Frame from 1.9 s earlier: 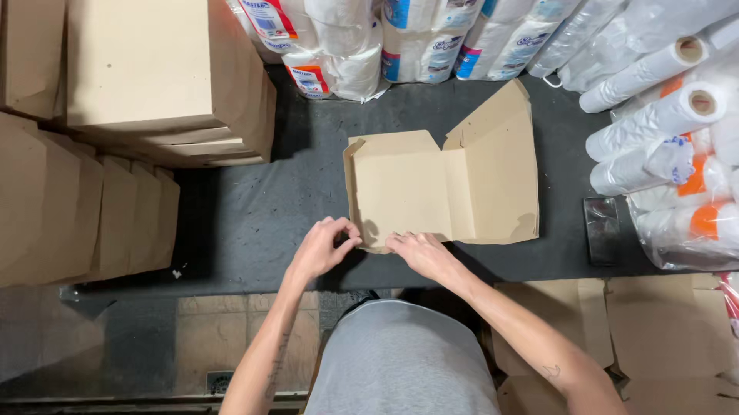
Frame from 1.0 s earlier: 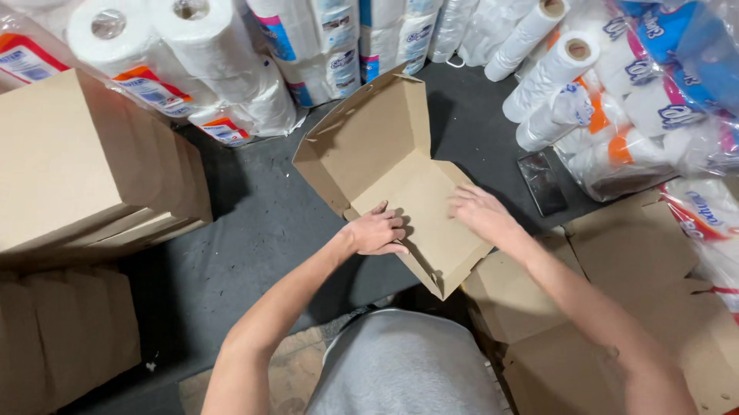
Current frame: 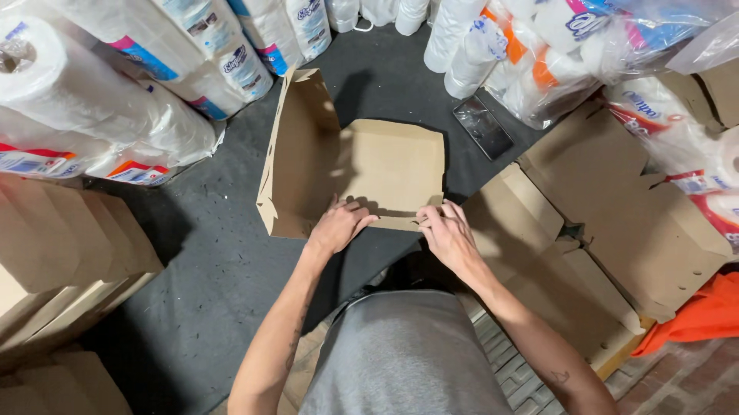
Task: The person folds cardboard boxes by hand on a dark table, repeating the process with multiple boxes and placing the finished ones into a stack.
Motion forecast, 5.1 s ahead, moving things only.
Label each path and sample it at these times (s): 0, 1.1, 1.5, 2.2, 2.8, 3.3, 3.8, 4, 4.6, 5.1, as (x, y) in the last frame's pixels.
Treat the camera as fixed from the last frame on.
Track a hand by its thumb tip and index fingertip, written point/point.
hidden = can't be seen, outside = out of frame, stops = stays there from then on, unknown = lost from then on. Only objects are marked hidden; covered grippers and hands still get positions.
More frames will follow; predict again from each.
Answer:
brown cardboard clamshell box: (350, 167) (341, 166) (330, 169) (313, 178) (309, 177) (306, 184) (303, 177) (292, 172) stops
left hand: (378, 220)/(364, 222) (375, 220)/(365, 222) (317, 226)/(316, 226) (303, 227)/(303, 234) (310, 234)/(313, 221) (290, 261)/(283, 245) (330, 312)/(329, 289) (338, 307)/(347, 288) (274, 295)/(277, 290) (300, 281)/(297, 279)
right hand: (420, 230)/(418, 216) (419, 228)/(420, 210) (414, 237)/(400, 210) (347, 228)/(348, 232) (329, 225)/(332, 226) (333, 293)/(342, 278) (374, 180)/(386, 148) (369, 223)/(355, 206) (395, 251)/(392, 248) (369, 249)/(373, 246)

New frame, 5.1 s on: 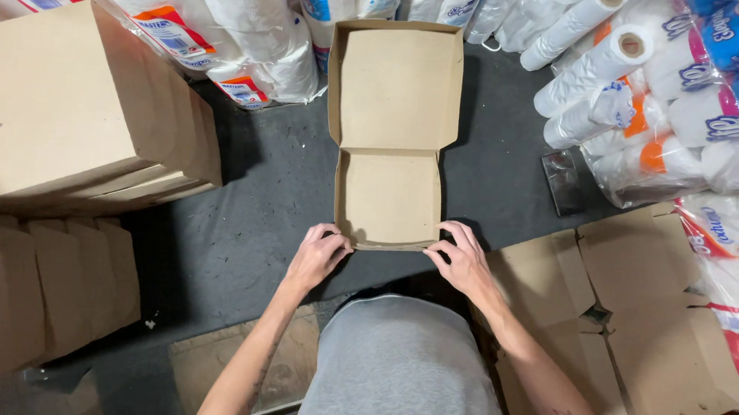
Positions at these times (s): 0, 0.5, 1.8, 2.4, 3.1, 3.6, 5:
brown cardboard clamshell box: (391, 148) (391, 147) (388, 209) (367, 202) (81, 111) outside hidden
brown cardboard clamshell box: (548, 332) (548, 332) (548, 332) (548, 332) (548, 332) (548, 332) (686, 357)
left hand: (348, 252)/(347, 250) (340, 255)/(340, 250) (349, 242)/(334, 238) (321, 259)/(302, 239) (83, 220)/(44, 226) outside (446, 316)/(437, 317)
right hand: (427, 251)/(432, 249) (433, 186)/(444, 165) (426, 232)/(434, 217) (406, 249)/(410, 216) (378, 268)/(368, 229) (403, 279)/(396, 268) (670, 378)/(671, 368)

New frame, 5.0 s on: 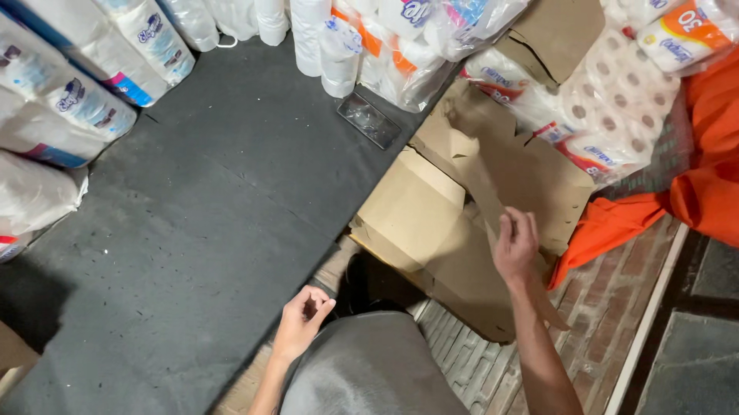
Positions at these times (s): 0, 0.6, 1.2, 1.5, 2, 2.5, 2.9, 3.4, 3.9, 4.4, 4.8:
brown cardboard clamshell box: (491, 202) hidden (63, 326) (94, 285) (73, 255) (94, 231) (69, 222) (38, 235) (36, 260) (97, 215) (25, 239)
left hand: (330, 301)/(323, 309) (324, 306)/(321, 313) (280, 337)/(280, 334) (236, 327)/(241, 318) (257, 312)/(229, 318) (247, 308)/(213, 321) (242, 281)/(240, 274) (241, 264)/(226, 265) (238, 262)/(219, 261) (238, 307)/(204, 290) (161, 339)/(163, 331)
right hand: (507, 219)/(505, 211) (253, 270)/(218, 291) (270, 291)/(243, 285) (285, 254)/(263, 235) (282, 248)/(264, 236) (289, 247)/(268, 233) (278, 242)/(273, 231) (252, 244)/(260, 245) (258, 246)/(255, 245) (278, 214)/(281, 222) (215, 281)/(203, 280)

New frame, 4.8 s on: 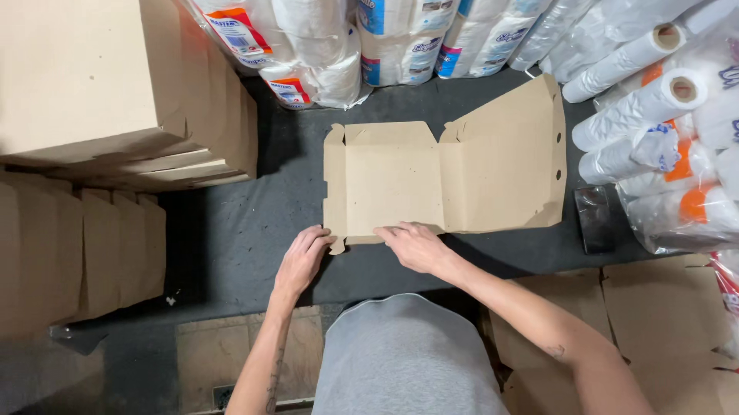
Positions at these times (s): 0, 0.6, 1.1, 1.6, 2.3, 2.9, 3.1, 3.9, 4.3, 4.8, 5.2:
brown cardboard clamshell box: (448, 179) (443, 180) (425, 177) (435, 168) (443, 162) (430, 182) (425, 183) (417, 186) (422, 183) (418, 149) (418, 147)
left hand: (326, 246)/(331, 243) (352, 239)/(342, 235) (350, 236)/(380, 220) (436, 250)/(428, 234) (436, 241)/(442, 226) (389, 224)/(384, 225) (386, 226)/(381, 226) (343, 247)/(338, 224) (362, 298)/(356, 288) (341, 247)/(349, 240) (344, 241)/(341, 242)
right hand: (388, 242)/(379, 233) (390, 240)/(383, 244) (478, 224)/(477, 226) (457, 292)/(464, 270) (467, 270)/(474, 254) (426, 239)/(423, 229) (433, 240)/(429, 241) (401, 270)/(419, 272) (478, 211)/(494, 203) (459, 259)/(432, 248) (465, 257)/(462, 248)

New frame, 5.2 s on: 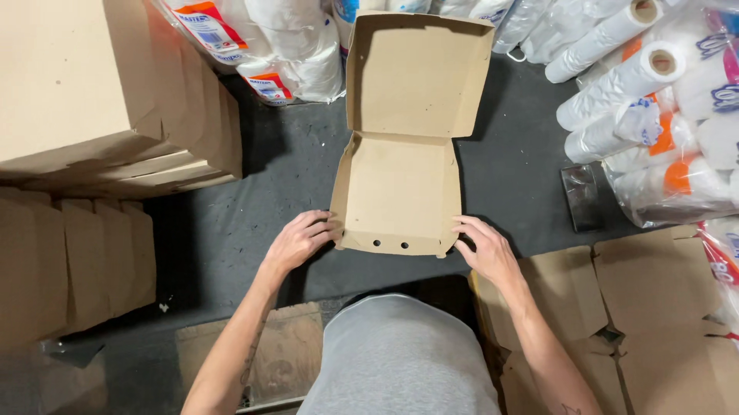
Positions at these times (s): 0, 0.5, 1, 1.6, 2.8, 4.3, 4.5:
brown cardboard clamshell box: (404, 136) (404, 134) (403, 137) (401, 171) (320, 166) hidden hidden
left hand: (335, 235)/(333, 237) (355, 231)/(354, 221) (351, 240)/(351, 230) (353, 245)/(346, 226) (237, 271)/(262, 243) (241, 174)/(236, 173) (410, 246)/(412, 238)
right hand: (458, 243)/(454, 234) (432, 235)/(436, 234) (441, 197)/(448, 181) (452, 184)/(455, 158) (372, 230)/(382, 183) (485, 333)/(503, 329) (494, 339)/(511, 334)

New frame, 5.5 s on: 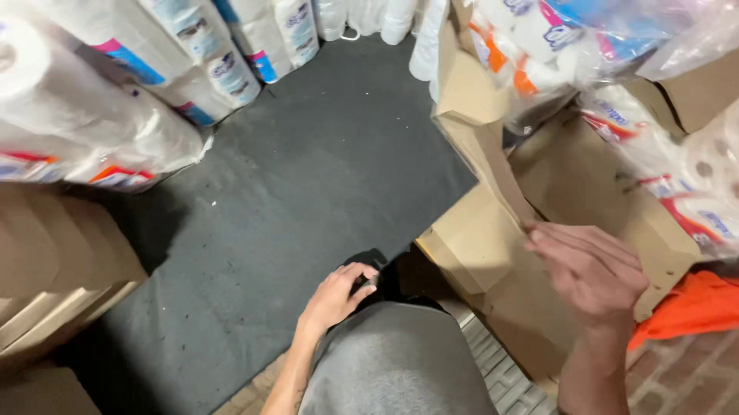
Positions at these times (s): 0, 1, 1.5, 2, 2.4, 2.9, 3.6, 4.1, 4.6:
brown cardboard clamshell box: (497, 173) (254, 209) (256, 208) (279, 194) (276, 202) (267, 208) (275, 211) (272, 190) (288, 179)
left hand: (372, 286)/(373, 279) (303, 259)/(299, 251) (306, 242)/(304, 238) (311, 279)/(287, 264) (247, 313)/(245, 300) (250, 294)/(238, 283) (223, 305)/(231, 281) (331, 256)/(320, 247) (348, 243)/(331, 237)
right hand: (528, 242)/(534, 239) (343, 220)/(341, 215) (322, 228)/(318, 223) (351, 207)/(356, 214) (302, 288)/(279, 269) (272, 273)/(275, 272) (361, 236)/(364, 241) (378, 272)/(359, 238) (401, 262)/(397, 248)

